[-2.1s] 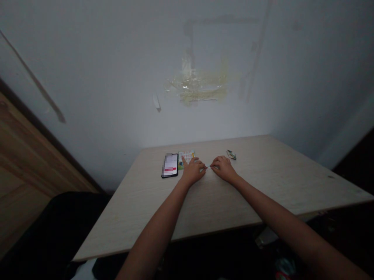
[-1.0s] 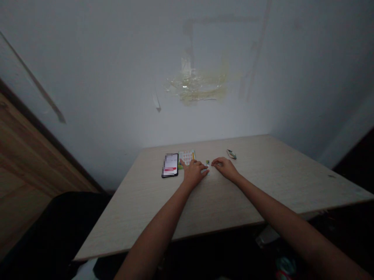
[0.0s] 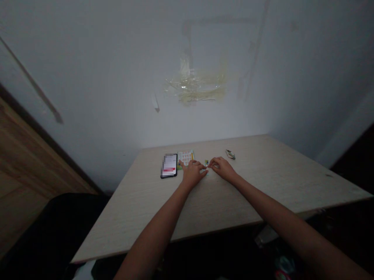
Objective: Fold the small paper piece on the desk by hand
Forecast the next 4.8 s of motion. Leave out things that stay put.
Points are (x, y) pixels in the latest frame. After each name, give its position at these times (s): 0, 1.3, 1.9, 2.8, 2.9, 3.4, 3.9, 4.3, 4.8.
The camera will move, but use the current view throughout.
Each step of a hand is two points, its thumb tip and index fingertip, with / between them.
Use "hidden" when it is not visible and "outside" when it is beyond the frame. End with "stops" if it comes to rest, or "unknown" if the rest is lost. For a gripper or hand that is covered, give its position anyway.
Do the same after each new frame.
right hand: (212, 167)/(210, 166) (212, 164)/(209, 162) (212, 165)/(209, 163) (210, 171)/(208, 172) (210, 172)/(208, 173) (211, 176)/(208, 178) (211, 173)/(208, 175) (211, 175)/(208, 177) (211, 177)/(209, 179)

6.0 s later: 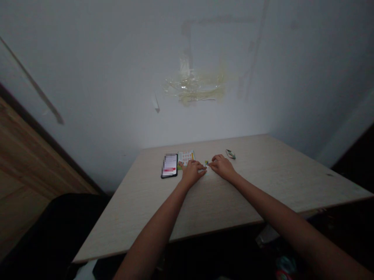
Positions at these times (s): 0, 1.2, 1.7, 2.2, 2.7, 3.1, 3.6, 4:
right hand: (210, 166)/(208, 166) (211, 168)/(208, 167) (211, 171)/(208, 172) (212, 176)/(209, 179) (211, 173)/(209, 177) (212, 168)/(209, 167) (210, 167)/(209, 166) (212, 163)/(212, 167)

